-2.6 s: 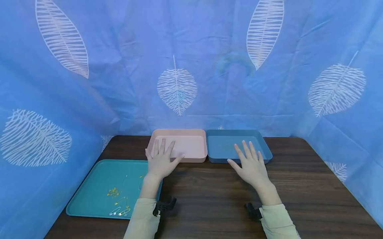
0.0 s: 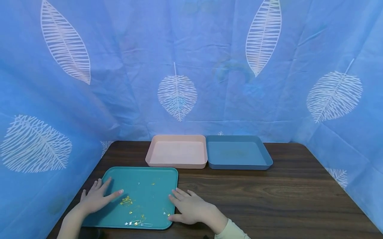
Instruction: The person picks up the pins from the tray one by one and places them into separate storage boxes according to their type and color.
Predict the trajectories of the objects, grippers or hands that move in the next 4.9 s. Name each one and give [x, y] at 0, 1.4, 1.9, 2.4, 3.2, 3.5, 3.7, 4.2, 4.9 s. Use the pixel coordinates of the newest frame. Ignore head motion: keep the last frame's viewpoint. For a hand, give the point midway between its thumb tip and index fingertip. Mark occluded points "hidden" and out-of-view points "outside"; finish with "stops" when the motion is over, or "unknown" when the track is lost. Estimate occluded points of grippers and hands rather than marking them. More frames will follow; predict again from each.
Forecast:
teal tray: [133, 197] [202, 198] [210, 199] stops
left hand: [120, 184] [171, 203] unknown
right hand: [172, 208] [238, 214] [250, 214] [250, 211] [241, 176] [237, 170] [235, 170] [229, 176] [232, 182]

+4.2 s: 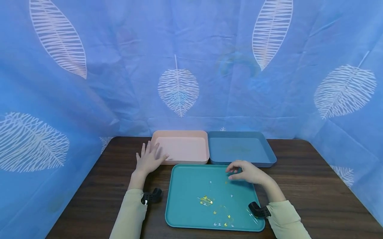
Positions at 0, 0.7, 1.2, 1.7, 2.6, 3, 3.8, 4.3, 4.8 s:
small gold safety pin: [227, 181] [227, 181] [227, 182] [229, 181] [222, 174] [215, 165] [200, 154] [196, 148] [193, 146]
right hand: [232, 175] [234, 180] [236, 182] [237, 181] [230, 171] [224, 164] [208, 151] [204, 146] [199, 139]

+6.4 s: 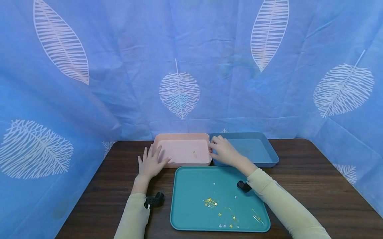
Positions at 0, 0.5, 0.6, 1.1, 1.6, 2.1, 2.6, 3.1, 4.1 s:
gold safety pin: [257, 216] [257, 216] [257, 216] [257, 216] [257, 216] [257, 216] [257, 216] [253, 216] [246, 205]
right hand: [216, 153] [219, 167] [219, 170] [224, 186] [235, 197] [248, 206] [257, 210] [260, 213] [256, 205]

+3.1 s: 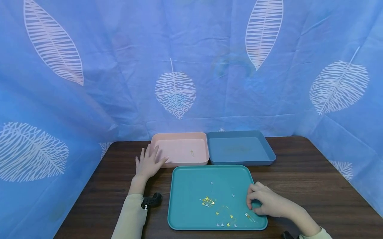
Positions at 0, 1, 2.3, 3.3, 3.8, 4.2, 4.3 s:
gold safety pin: [250, 214] [243, 204] [220, 180] [201, 157] [195, 149] [193, 146] [193, 145]
right hand: [256, 211] [252, 203] [229, 179] [210, 156] [205, 147] [203, 143] [202, 142]

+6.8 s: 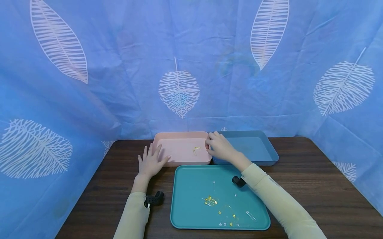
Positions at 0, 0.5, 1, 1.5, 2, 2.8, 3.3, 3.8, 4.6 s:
gold safety pin: [232, 223] [232, 223] [232, 223] [232, 223] [232, 223] [232, 223] [232, 221] [235, 210] [230, 191]
right hand: [213, 149] [220, 160] [232, 173] [240, 190] [241, 208] [241, 220] [242, 220] [244, 210] [238, 189]

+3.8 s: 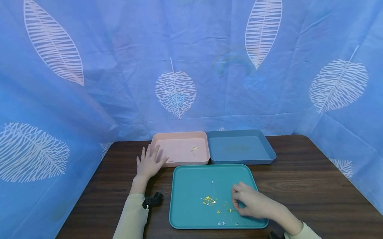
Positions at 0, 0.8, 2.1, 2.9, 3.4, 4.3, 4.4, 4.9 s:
gold safety pin: [233, 209] [228, 190] [206, 160] [200, 153] stops
right hand: [242, 209] [236, 188] [215, 159] [209, 150] [207, 148] [212, 153] [212, 154] [216, 163]

